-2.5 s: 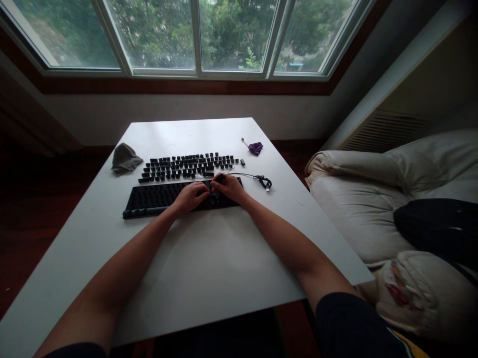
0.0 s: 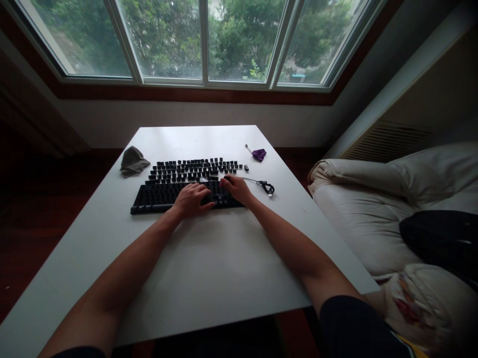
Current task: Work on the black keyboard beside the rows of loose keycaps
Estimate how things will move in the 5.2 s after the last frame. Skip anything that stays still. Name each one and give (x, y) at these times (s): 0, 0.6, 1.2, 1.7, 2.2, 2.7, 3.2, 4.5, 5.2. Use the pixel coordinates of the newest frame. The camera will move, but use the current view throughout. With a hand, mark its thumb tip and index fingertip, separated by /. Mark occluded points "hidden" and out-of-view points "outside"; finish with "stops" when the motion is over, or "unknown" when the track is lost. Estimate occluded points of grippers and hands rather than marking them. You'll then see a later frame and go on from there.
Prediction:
black keyboard: (188, 197) (187, 198) (183, 201) (181, 203) (191, 207) stops
wide black keycap with metal wire: (227, 180) hidden hidden (224, 185) (237, 186) stops
left hand: (214, 203)/(211, 195) (214, 207)/(213, 198) (214, 203)/(211, 200) (216, 203)/(215, 202) (224, 202)/(223, 201) (223, 194)/(223, 192) stops
right hand: (222, 179)/(222, 185) (214, 194)/(216, 195) (213, 194)/(216, 196) (216, 190)/(219, 197) (231, 185)/(233, 195) (230, 186)/(229, 189) stops

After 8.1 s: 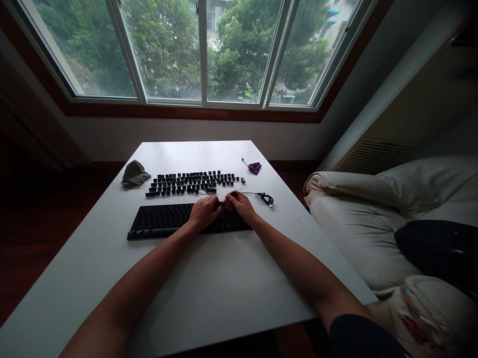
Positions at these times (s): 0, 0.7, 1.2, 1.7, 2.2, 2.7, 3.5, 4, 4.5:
wide black keycap with metal wire: (233, 196) (235, 196) (234, 198) (234, 200) (234, 201) (234, 199) (234, 190) (233, 185) (231, 194)
small black keycap: hidden hidden hidden hidden hidden (221, 201) (219, 189) stops
right hand: (227, 196)/(228, 197) (230, 195)/(228, 194) (227, 199)/(226, 199) (225, 202)/(225, 203) (224, 203)/(224, 203) (225, 199)/(226, 200) (221, 189)/(222, 189) (230, 186)/(229, 182) (231, 188)/(228, 191)

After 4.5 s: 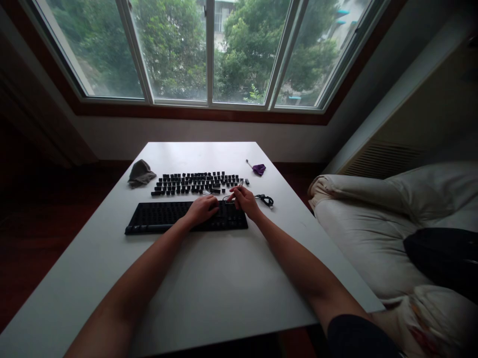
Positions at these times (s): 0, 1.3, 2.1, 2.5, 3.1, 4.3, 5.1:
wide black keycap with metal wire: (235, 195) (228, 203) (230, 202) (231, 201) (229, 203) (229, 203) (231, 199)
left hand: (217, 209)/(216, 208) (217, 209)/(215, 207) (222, 216)/(222, 213) (222, 219)/(223, 215) (224, 220)/(225, 216) (224, 218)/(222, 216) (218, 206)/(219, 203)
right hand: (235, 189)/(231, 192) (219, 213)/(223, 214) (221, 210)/(223, 213) (220, 211)/(223, 213) (220, 208)/(223, 212) (222, 204)/(225, 210) (224, 201)/(225, 202)

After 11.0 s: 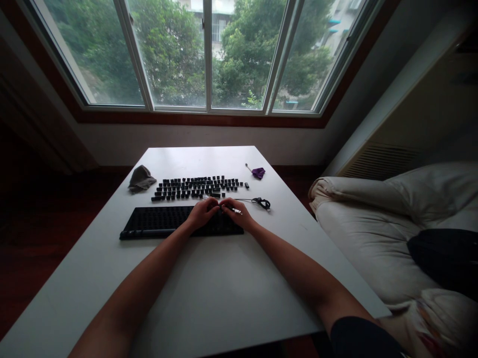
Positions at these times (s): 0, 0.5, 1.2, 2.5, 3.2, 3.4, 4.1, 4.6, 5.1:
wide black keycap with metal wire: (231, 208) (231, 208) (226, 207) (233, 191) (234, 191) (239, 189) (230, 202) hidden hidden
right hand: (223, 208)/(220, 205) (223, 209)/(221, 205) (224, 211)/(221, 205) (232, 195)/(231, 192) (232, 194)/(230, 190) (237, 191)/(234, 186) (225, 201)/(228, 209) (221, 208)/(224, 214) (220, 212)/(220, 215)

